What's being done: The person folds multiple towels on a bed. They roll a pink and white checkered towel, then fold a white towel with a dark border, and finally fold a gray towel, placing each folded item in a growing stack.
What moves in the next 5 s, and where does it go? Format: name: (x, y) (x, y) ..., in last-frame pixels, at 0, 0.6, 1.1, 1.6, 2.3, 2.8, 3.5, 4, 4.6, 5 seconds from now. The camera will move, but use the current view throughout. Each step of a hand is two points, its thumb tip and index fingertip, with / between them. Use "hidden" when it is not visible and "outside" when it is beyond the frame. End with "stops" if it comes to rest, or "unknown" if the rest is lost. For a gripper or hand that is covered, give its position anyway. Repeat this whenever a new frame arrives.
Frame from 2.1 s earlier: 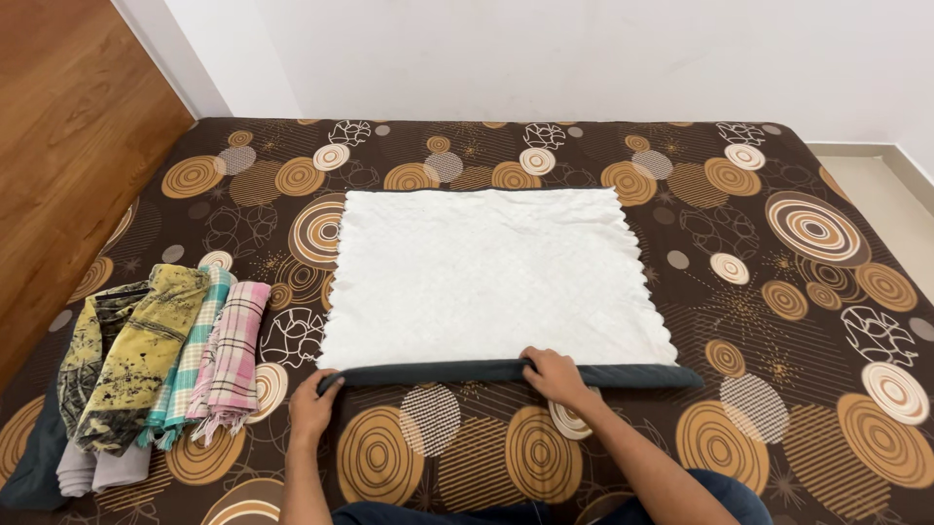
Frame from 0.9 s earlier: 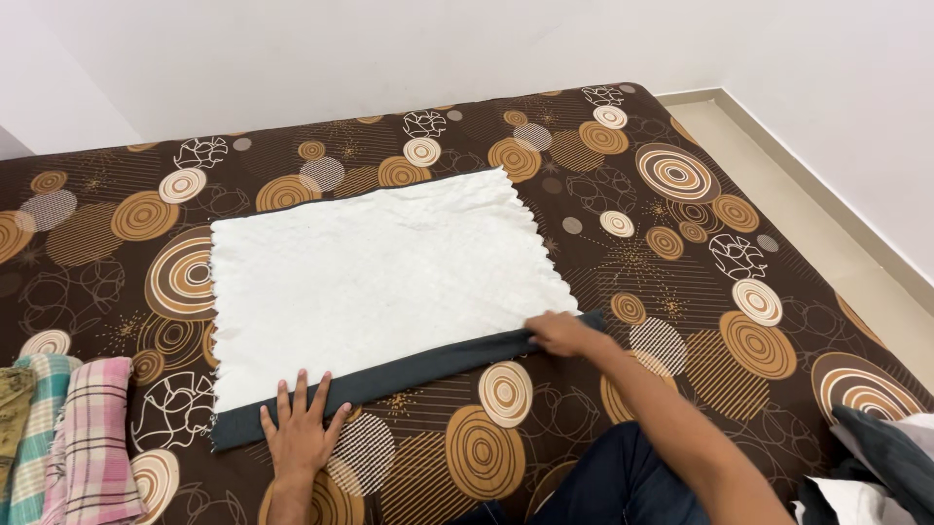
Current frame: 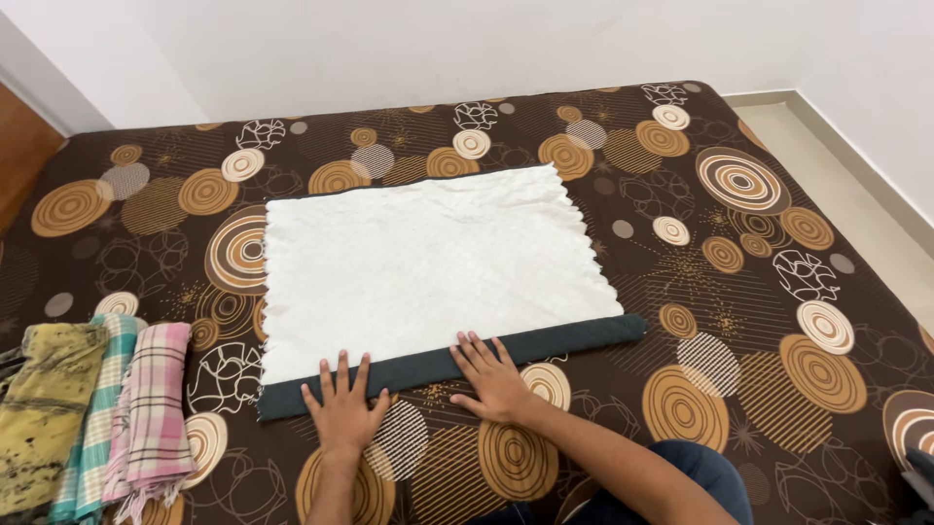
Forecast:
white towel with dark border: (432, 284) (436, 282) (424, 289) (421, 287) (419, 290) (418, 284) (432, 264) (429, 268) (439, 299) (443, 306)
left hand: (384, 390)/(362, 354) (320, 382)/(292, 362) (409, 394)/(395, 359) (406, 393)/(392, 357) (406, 392)/(391, 356) (390, 391)/(377, 363) (274, 360)/(258, 362) (274, 360)/(261, 369) (288, 404)/(270, 412) (264, 420)/(258, 421)
right hand: (450, 396)/(451, 345) (454, 393)/(452, 347) (419, 403)/(424, 351) (532, 381)/(524, 339) (609, 352)/(595, 332) (598, 309)/(595, 305) (605, 289)/(612, 290) (609, 298)/(616, 291) (614, 325)/(637, 295) (455, 415)/(458, 361)

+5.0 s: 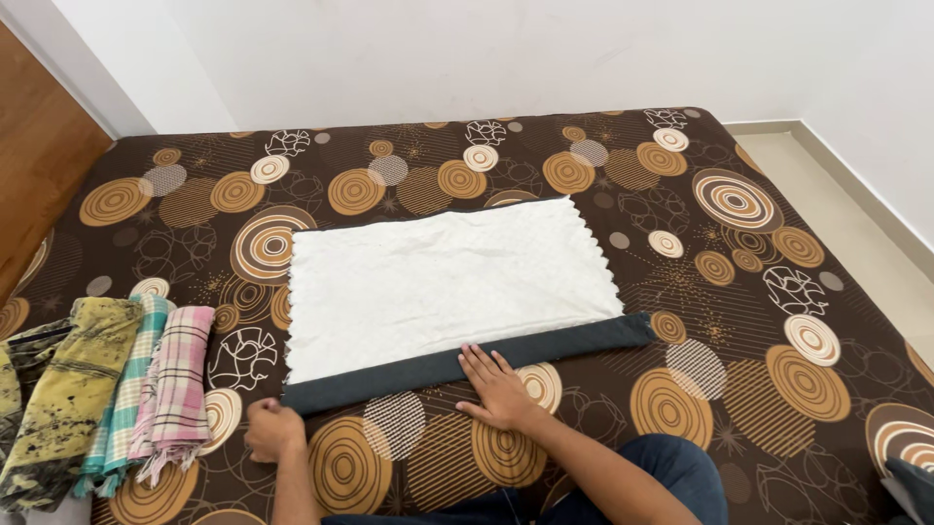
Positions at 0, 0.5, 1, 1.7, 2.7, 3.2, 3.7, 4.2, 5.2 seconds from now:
left hand: (276, 399)/(270, 399) (440, 410)/(421, 368) (418, 407)/(388, 367) (371, 385)/(342, 360) (460, 389)/(438, 351) (461, 393)/(449, 353) (461, 392)/(449, 355) (462, 390)/(449, 354) (307, 392)/(306, 376)
right hand: (456, 400)/(461, 351) (439, 409)/(449, 358) (426, 414)/(437, 364) (424, 415)/(428, 366) (511, 393)/(507, 345) (543, 393)/(542, 340) (578, 355)/(593, 317) (566, 371)/(554, 333) (613, 331)/(610, 323)

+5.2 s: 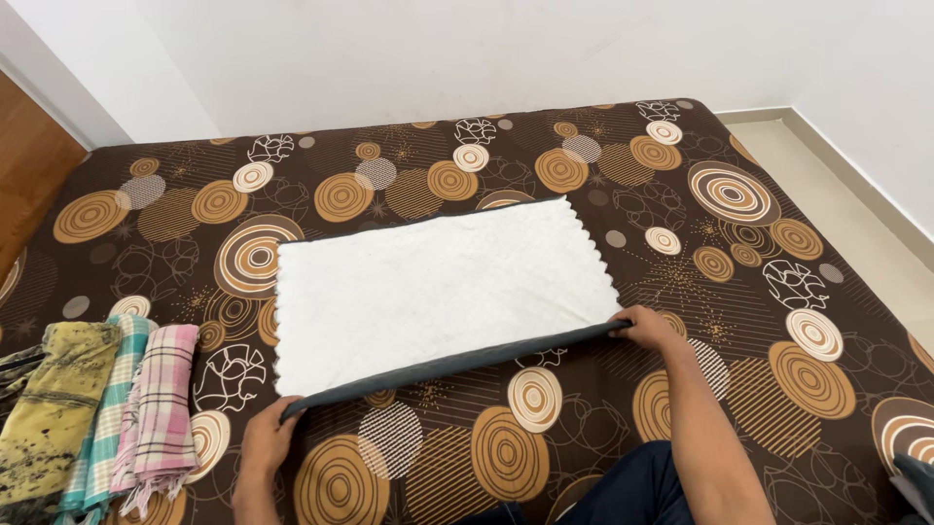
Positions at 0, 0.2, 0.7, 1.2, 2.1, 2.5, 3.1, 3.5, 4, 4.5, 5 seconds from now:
left hand: (298, 414)/(296, 398) (291, 408)/(286, 406) (281, 394)/(264, 395) (306, 391)/(292, 367) (395, 385)/(386, 358) (433, 392)/(417, 360) (489, 388)/(466, 348) (488, 386)/(474, 347) stops
right hand: (612, 337)/(608, 329) (617, 336)/(621, 329) (558, 314)/(569, 292) (399, 409)/(406, 360) (431, 360)/(436, 329) (460, 350)/(460, 321) (508, 355)/(509, 318) (541, 346)/(546, 307) (589, 319)/(596, 292) (543, 333)/(536, 305) (487, 341)/(484, 315)

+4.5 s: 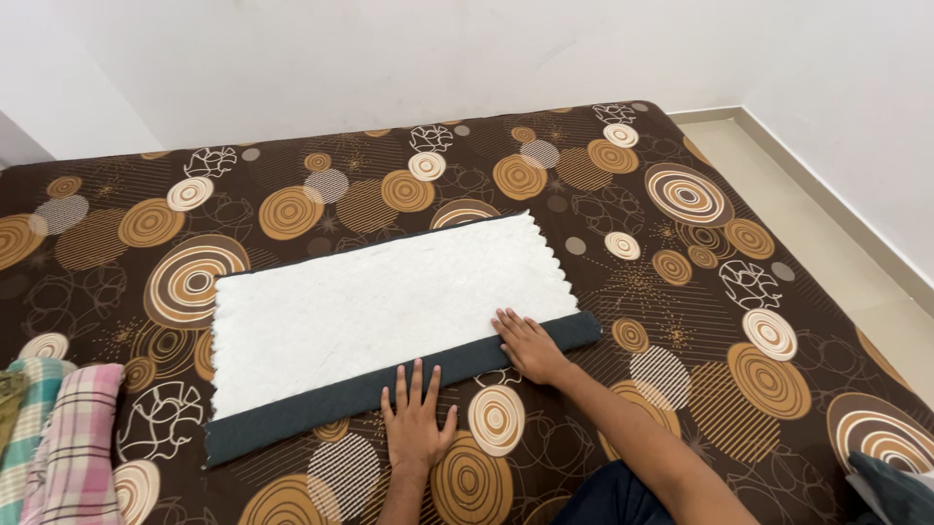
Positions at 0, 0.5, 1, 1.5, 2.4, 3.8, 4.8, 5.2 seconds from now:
white towel with dark border: (390, 328) (397, 325) (399, 325) (385, 326) (403, 338) (400, 338) (389, 347) (385, 348)
left hand: (450, 409)/(434, 367) (453, 408)/(435, 367) (382, 419)/(368, 385) (277, 441)/(271, 408) (229, 428)/(221, 433) (300, 392)/(281, 375) (398, 406)/(367, 372) (444, 401)/(423, 362)
right hand: (503, 346)/(495, 318) (446, 360)/(441, 332) (445, 360)/(439, 333) (509, 367)/(490, 340) (596, 336)/(601, 332) (322, 385)/(310, 373) (429, 375)/(423, 354) (467, 370)/(464, 342)

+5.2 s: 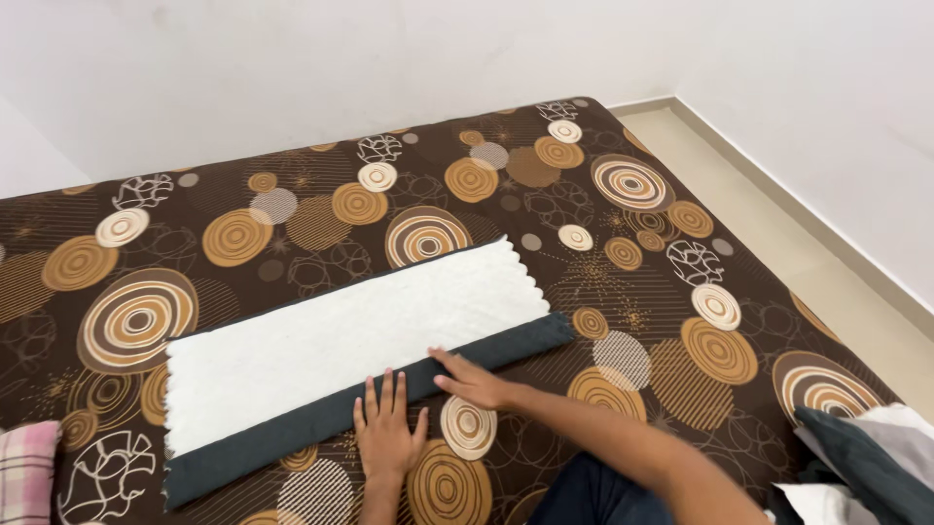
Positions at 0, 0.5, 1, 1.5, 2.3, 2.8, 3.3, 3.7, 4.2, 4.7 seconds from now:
white towel with dark border: (358, 362) (356, 360) (344, 351) (351, 352) (350, 358) (367, 352) (377, 363) stops
left hand: (424, 407)/(398, 371) (419, 410)/(398, 371) (417, 405)/(396, 367) (416, 406)/(397, 368) (415, 407)/(395, 371) (348, 435)/(333, 398) (221, 491)/(220, 475) (204, 464)/(192, 460) (184, 459)/(176, 458) (234, 442)/(198, 432)
right hand: (443, 373)/(438, 346) (535, 344)/(546, 309) (531, 342)/(527, 306) (539, 334)/(534, 314) (548, 339)/(538, 303) (536, 350)/(521, 329) (563, 344)/(556, 333) (560, 323)/(561, 301) (310, 456)/(305, 397) (260, 461)/(272, 415)

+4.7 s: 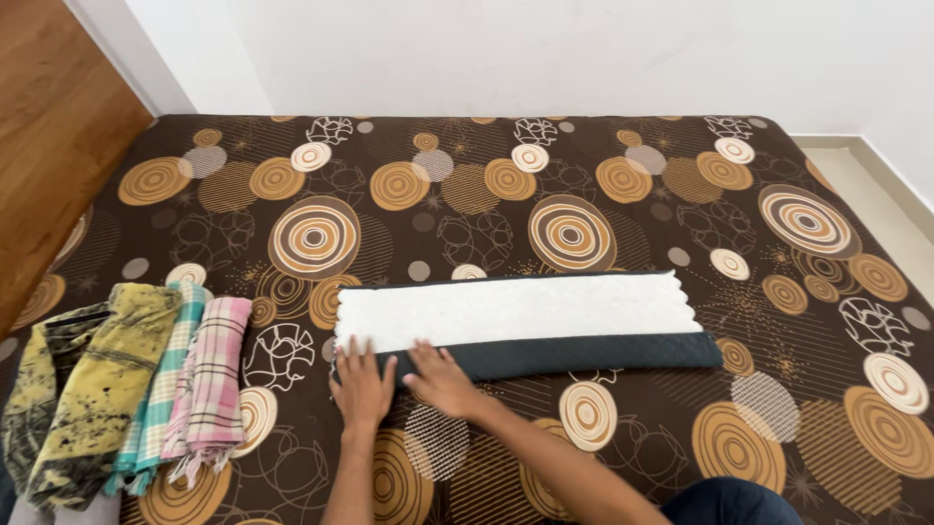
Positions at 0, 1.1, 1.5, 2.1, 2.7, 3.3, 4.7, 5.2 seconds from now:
white towel with dark border: (517, 330) (502, 336) (500, 335) (495, 335) (513, 331) (511, 328) (516, 335) (520, 332)
left hand: (384, 359)/(356, 341) (427, 370)/(410, 341) (425, 368)/(408, 341) (423, 368)/(406, 341) (441, 365)/(437, 331) (398, 386)/(398, 348) (464, 380)/(447, 345) (431, 369)/(406, 339)
right hand: (407, 382)/(417, 347) (498, 360)/(509, 324) (600, 336)/(620, 307) (613, 341)/(614, 312) (681, 350)/(689, 320) (687, 364)/(684, 340) (508, 380)/(522, 335) (469, 386)/(469, 341)

